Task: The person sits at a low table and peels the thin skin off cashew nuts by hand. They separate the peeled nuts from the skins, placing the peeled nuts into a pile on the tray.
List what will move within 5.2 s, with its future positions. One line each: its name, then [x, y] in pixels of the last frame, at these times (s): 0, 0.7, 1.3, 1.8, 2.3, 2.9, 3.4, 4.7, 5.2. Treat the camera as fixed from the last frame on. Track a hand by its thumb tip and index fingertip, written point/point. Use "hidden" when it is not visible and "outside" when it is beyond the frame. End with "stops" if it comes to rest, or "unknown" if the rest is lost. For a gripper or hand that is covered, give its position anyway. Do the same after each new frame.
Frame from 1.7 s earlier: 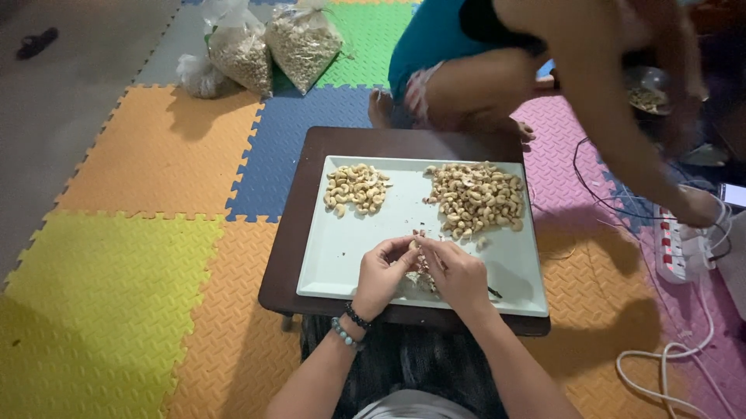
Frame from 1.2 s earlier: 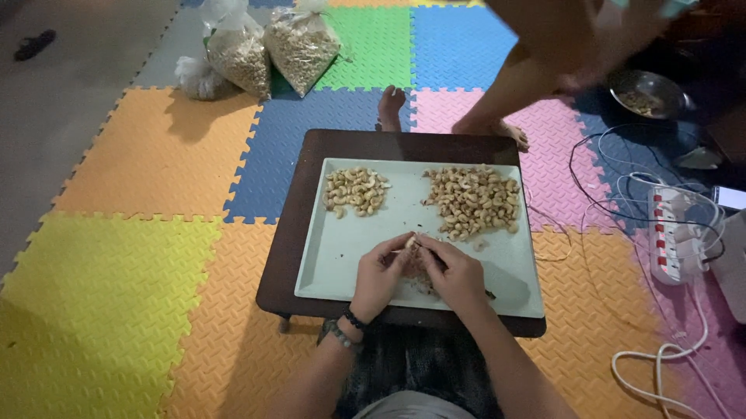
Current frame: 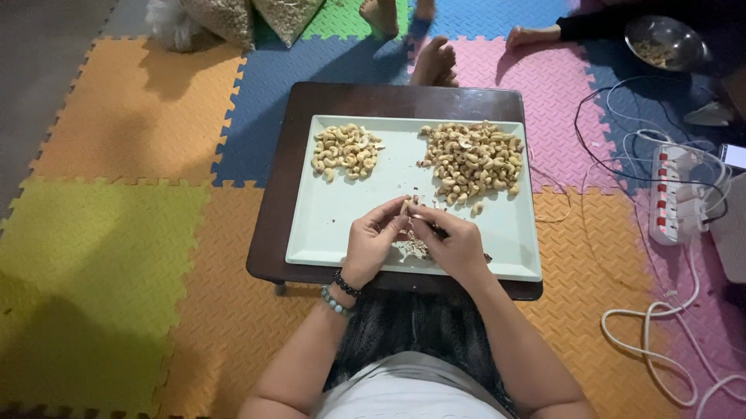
small black peeling knife: [448, 236] [450, 235] [444, 237] [458, 239] [445, 237] [452, 240] [464, 241] [491, 245] [494, 233]
left hand: [407, 215]/[406, 196] [408, 217]/[409, 200] [404, 216]/[407, 204] [406, 215]/[411, 204] [393, 211]/[399, 204] [402, 215]/[407, 210] [404, 214]/[410, 215] [425, 167]/[425, 163] [433, 175]/[432, 170]
right hand: [414, 217]/[411, 207] [416, 222]/[411, 210] [412, 221]/[407, 205] [423, 215]/[416, 203] [411, 224]/[406, 208] [414, 220]/[409, 205] [420, 220]/[407, 210] [452, 227]/[451, 212] [462, 215]/[468, 186]

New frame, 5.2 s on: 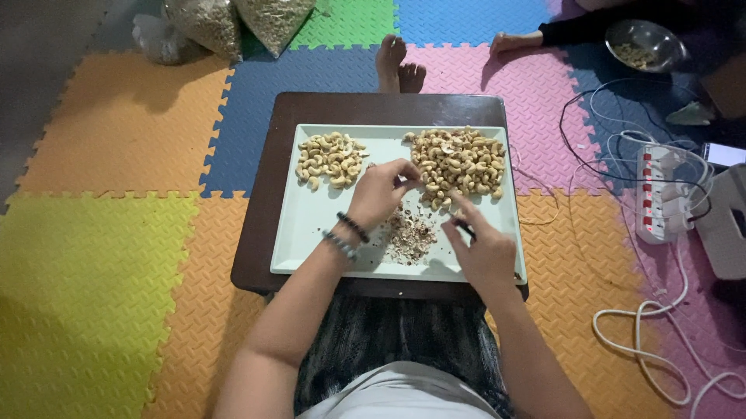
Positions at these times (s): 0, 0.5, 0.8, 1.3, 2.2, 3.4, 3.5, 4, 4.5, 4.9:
small black peeling knife: [478, 240] [448, 228] [441, 232] [445, 224] [437, 235] [510, 236] [524, 245] [523, 255] [481, 241] [438, 242]
small cashew piece: [420, 183] [408, 215] [401, 218] [403, 222] [396, 227] hidden hidden hidden hidden hidden
cashew nut: hidden hidden hidden hidden hidden hidden hidden [401, 223] [402, 218] [387, 214]
left hand: [418, 183]/[417, 178] [409, 218]/[409, 205] [403, 222]/[402, 213] [394, 222]/[395, 217] [393, 225]/[394, 222] [439, 213]/[432, 209] [432, 213]/[431, 207] [400, 233]/[403, 215] [411, 227]/[403, 204] [390, 219]/[389, 200]
right hand: [446, 222]/[451, 194] [407, 220]/[427, 183] [408, 220]/[419, 190] [413, 223]/[426, 180] [400, 230]/[417, 188] [490, 221]/[500, 189] [494, 241]/[506, 200] [474, 249]/[481, 203] [439, 223]/[441, 190] [404, 228]/[395, 208]

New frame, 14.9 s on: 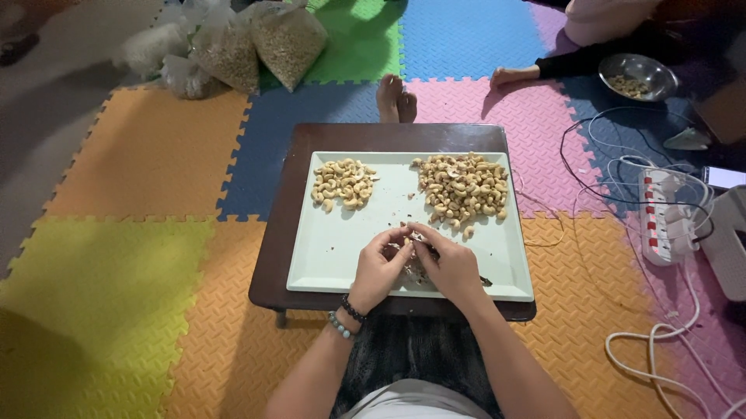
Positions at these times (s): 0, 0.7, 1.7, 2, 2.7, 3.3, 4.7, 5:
small black peeling knife: [448, 260] [448, 260] [448, 260] [448, 260] [449, 255] [507, 252] [482, 235] [464, 226]
cashew nut: [408, 241] [408, 241] [408, 241] [408, 241] [408, 239] [394, 223] hidden hidden
cashew nut: hidden hidden hidden hidden hidden hidden [449, 226] [427, 219]
left hand: [412, 245]/[410, 228] [413, 245]/[410, 228] [412, 245]/[410, 229] [413, 245]/[410, 229] [410, 244]/[406, 224] [395, 231]/[395, 218] [415, 226]/[427, 207] [420, 222]/[425, 214]
right hand: [417, 245]/[411, 225] [418, 246]/[409, 226] [418, 245]/[410, 226] [417, 247]/[411, 225] [422, 249]/[425, 210] [454, 238]/[476, 190] [451, 239]/[466, 183] [436, 217]/[450, 176]

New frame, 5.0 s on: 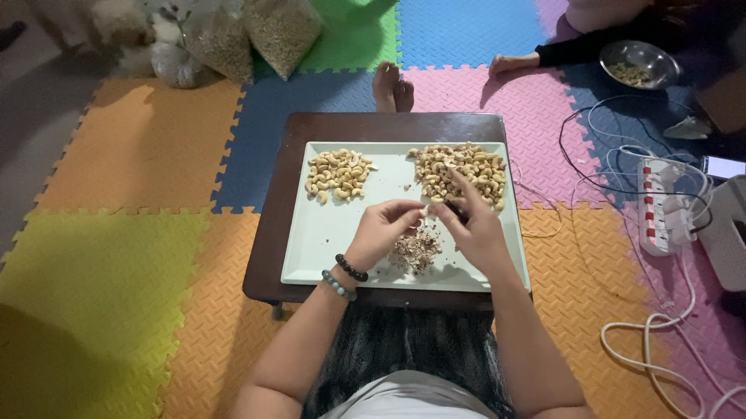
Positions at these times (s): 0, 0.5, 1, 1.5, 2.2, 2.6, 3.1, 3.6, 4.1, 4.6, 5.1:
small black peeling knife: [464, 216] [444, 233] [441, 237] [440, 239] [441, 244] [438, 245] [438, 247] [443, 249] [438, 243] [443, 245] [432, 242]
cashew nut: [425, 209] [407, 210] [405, 214] [405, 216] [399, 216] [397, 219] [397, 220] [399, 220] [400, 222] [393, 218] [392, 215]
left hand: [419, 213]/[424, 204] [404, 212]/[405, 206] [405, 214]/[405, 205] [402, 215]/[404, 206] [399, 219]/[397, 212] [401, 220]/[397, 213] [401, 222]/[396, 216] [404, 222]/[399, 217] [403, 225]/[401, 214] [396, 221]/[396, 218] [391, 218]/[392, 209]
right hand: [435, 207]/[449, 165] [417, 220]/[411, 205] [413, 226]/[406, 208] [410, 228]/[404, 209] [410, 222]/[403, 206] [406, 227]/[398, 212] [406, 232]/[399, 212] [407, 226]/[399, 215] [406, 229]/[401, 210] stops

